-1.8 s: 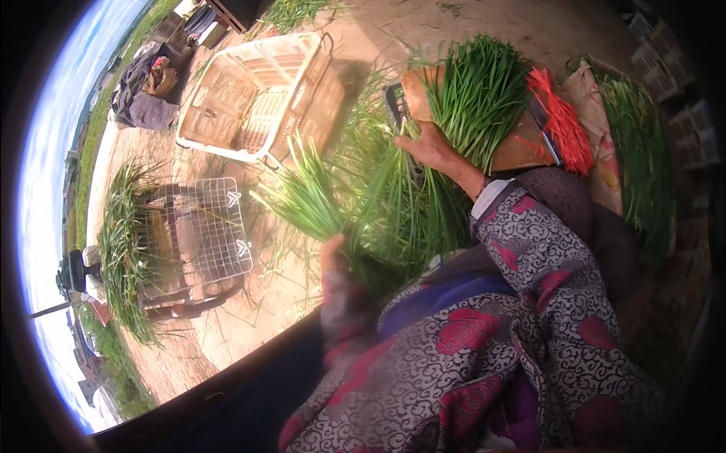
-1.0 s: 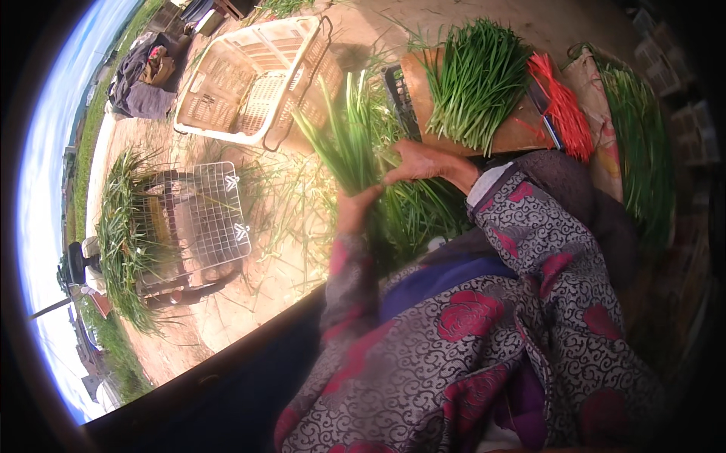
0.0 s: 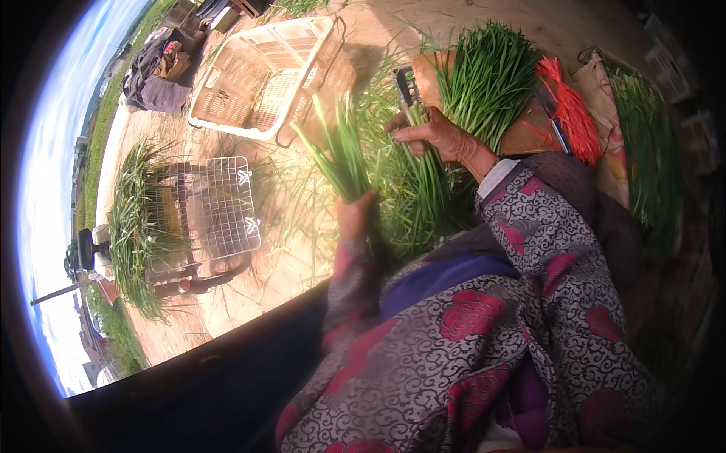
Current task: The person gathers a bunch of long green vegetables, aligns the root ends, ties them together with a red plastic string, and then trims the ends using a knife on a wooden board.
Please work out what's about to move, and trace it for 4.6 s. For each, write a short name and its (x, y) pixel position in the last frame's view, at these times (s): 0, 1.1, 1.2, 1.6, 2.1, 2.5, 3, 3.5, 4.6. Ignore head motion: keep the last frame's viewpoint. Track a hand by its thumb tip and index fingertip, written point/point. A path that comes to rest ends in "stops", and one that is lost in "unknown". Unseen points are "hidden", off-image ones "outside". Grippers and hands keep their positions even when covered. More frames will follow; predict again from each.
bunch of long green chives: (346, 168) (348, 171) (346, 173) (351, 170) (360, 171) (353, 160) (319, 180) (351, 158) (353, 169)
bunch of long green chives: (429, 176) (434, 173) (441, 181) (423, 194) (429, 187) (422, 196) (428, 181) (429, 197) (429, 182)
left hand: (371, 190)/(370, 188) (374, 193)/(369, 191) (375, 194)/(370, 190) (379, 199)/(375, 181) (377, 203)/(389, 191) (376, 183)/(373, 173) (346, 198)/(340, 192) (378, 182)/(372, 175) (375, 190)/(372, 185)
right hand: (398, 140)/(390, 135) (398, 136)/(391, 132) (394, 160)/(395, 146) (379, 162)/(384, 160) (386, 142)/(394, 136) (388, 169)/(391, 160) (396, 148)/(401, 145) (407, 181)/(406, 171) (393, 145)/(398, 139)

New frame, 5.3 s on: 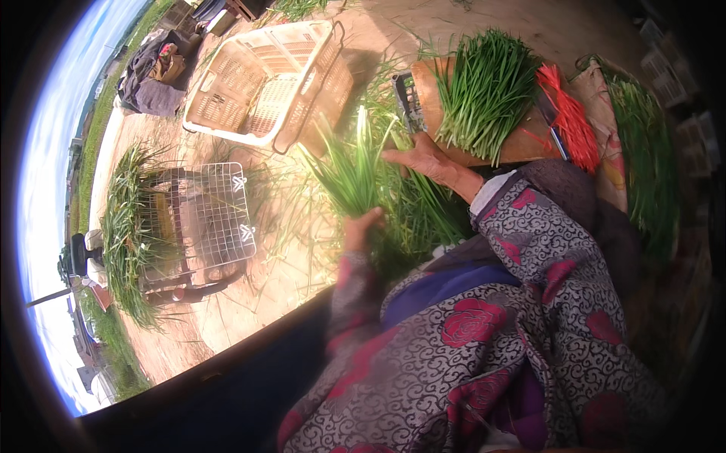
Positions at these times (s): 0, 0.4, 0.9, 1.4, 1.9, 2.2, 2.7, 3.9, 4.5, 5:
bunch of long green chives: (352, 183) (342, 192) (363, 177) (321, 202) (361, 169) (358, 178) (358, 171) (329, 185) (354, 178) (329, 187)
bunch of long green chives: (428, 198) (425, 189) (425, 180) (428, 158) (422, 213) (439, 176) (426, 192) (434, 190) (427, 207) (438, 202)
left hand: (377, 207)/(376, 208) (364, 213)/(362, 210) (384, 210)/(384, 204) (348, 222)/(346, 219) (382, 196)/(379, 194) (378, 205)/(378, 197) (379, 203)/(382, 193) (351, 202)/(347, 200) (365, 201)/(372, 202) (350, 204)/(351, 206)
right hand: (383, 155)/(387, 149) (393, 137)/(393, 139) (399, 134)/(402, 129) (423, 96)/(422, 98) (390, 189)/(389, 175) (412, 127)/(407, 123) (390, 154)/(397, 146) (400, 168)/(394, 163) (385, 181)/(380, 171) (394, 196)/(391, 190)

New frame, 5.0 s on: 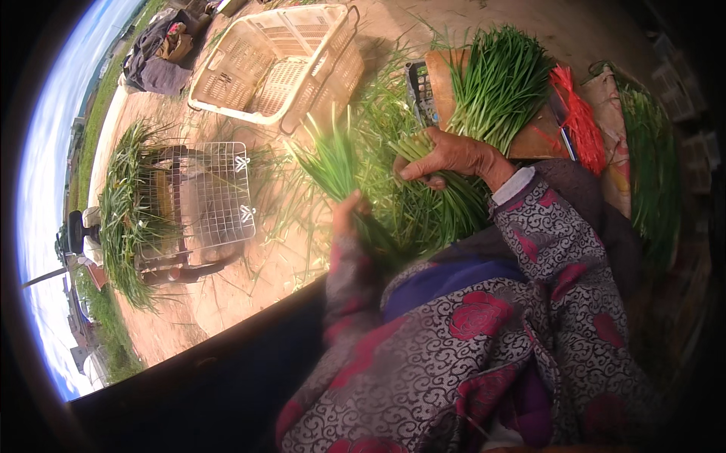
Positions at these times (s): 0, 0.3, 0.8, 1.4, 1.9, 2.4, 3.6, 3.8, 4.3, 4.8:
bunch of long green chives: (336, 170) (347, 163) (340, 158) (356, 169) (342, 170) (359, 165) (360, 160) (347, 164) (362, 161) (361, 162)
bunch of long green chives: (449, 190) (442, 186) (430, 195) (433, 170) (442, 173) (437, 176) (438, 192) (447, 187) (434, 195) (439, 185)
left hand: (357, 188)/(357, 191) (371, 185)/(370, 180) (365, 181)/(374, 173) (368, 200)/(380, 197) (357, 192)/(364, 189) (372, 196)/(382, 190) (378, 189)/(385, 179) (367, 186)/(369, 180) (384, 181)/(377, 174) (383, 183)/(375, 178)
right hand: (405, 182)/(401, 176) (397, 160)/(394, 150) (394, 165)/(393, 162) (398, 119)/(400, 114) (406, 146)/(403, 142) (400, 137)/(401, 130) (405, 170)/(404, 170) (415, 162)/(410, 160) (394, 171)/(402, 164) (396, 162)/(399, 148)

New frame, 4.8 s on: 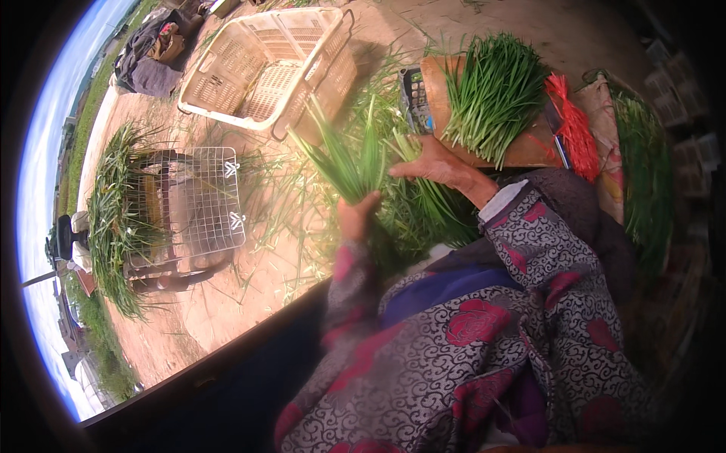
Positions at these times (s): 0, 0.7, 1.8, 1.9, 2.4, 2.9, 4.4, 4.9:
bunch of long green chives: (354, 170) (364, 168) (368, 172) (372, 173) (361, 171) (340, 182) (369, 174) (353, 179)
bunch of long green chives: (434, 195) (437, 182) (433, 175) (433, 175) (433, 187) (437, 184) (428, 193) (437, 186)
left hand: (377, 192)/(368, 186) (391, 200)/(386, 188) (386, 204)/(390, 195) (387, 207)/(392, 197) (385, 182)/(386, 174) (358, 187)/(359, 186) (392, 195)/(392, 196) (378, 200)/(378, 199)
right hand: (392, 172)/(394, 157) (399, 143)/(408, 145) (401, 122)/(399, 123) (393, 128)/(397, 122) (394, 153)/(401, 149) (404, 160)/(403, 152) (391, 160)/(394, 148) (402, 156)/(401, 147)

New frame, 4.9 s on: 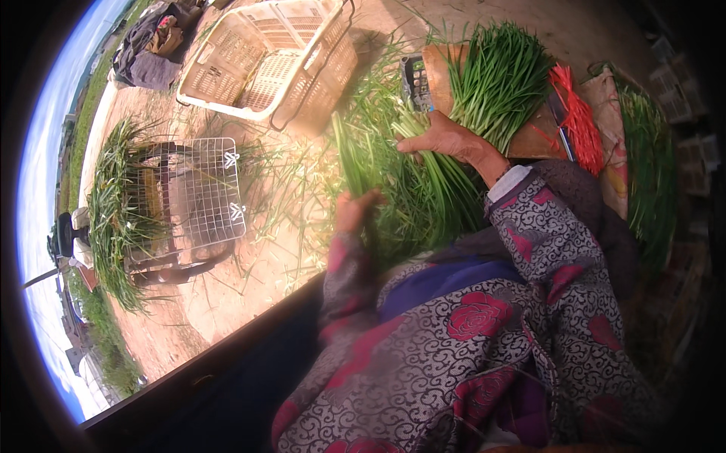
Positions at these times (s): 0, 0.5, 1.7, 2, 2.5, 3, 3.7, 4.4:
bunch of long green chives: (354, 168) (373, 167) (373, 162) (366, 170) (363, 170) hidden hidden hidden
bunch of long green chives: (440, 176) (428, 172) (423, 189) (428, 193) (435, 179) (425, 191) (422, 185) (416, 186)
left hand: (379, 190)/(379, 188) (391, 194)/(400, 188) (387, 178)/(386, 176) (388, 188)/(384, 185) (387, 185)/(385, 181) (392, 188)/(398, 174) (383, 183)/(397, 187) (369, 218)/(355, 214)
right hand: (404, 145)/(403, 135) (397, 141)/(398, 136) (400, 164)/(403, 156) (400, 169)/(400, 159) (399, 149)/(402, 131) (394, 162)/(393, 155) (397, 152)/(401, 139) (401, 157)/(404, 144)

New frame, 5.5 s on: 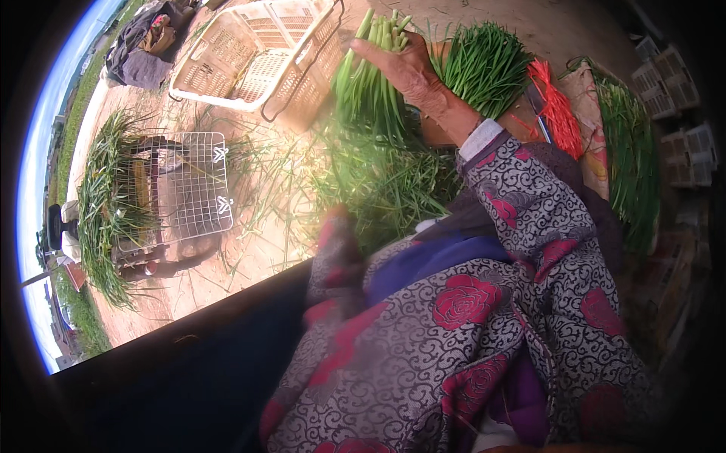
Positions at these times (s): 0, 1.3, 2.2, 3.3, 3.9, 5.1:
bunch of long green chives: (372, 91) (356, 140) (340, 153) (324, 122) (399, 55) (429, 59)
left hand: (355, 212)/(356, 204) (381, 170)/(389, 169) (367, 171)/(376, 168) (359, 150)/(364, 147) (418, 90)/(416, 84) (434, 78)/(438, 79)
right hand: (361, 50)/(360, 45) (447, 96)/(457, 95) (442, 175)/(439, 174) (437, 102)/(441, 100) (444, 84)/(450, 87) (447, 90)/(451, 86)

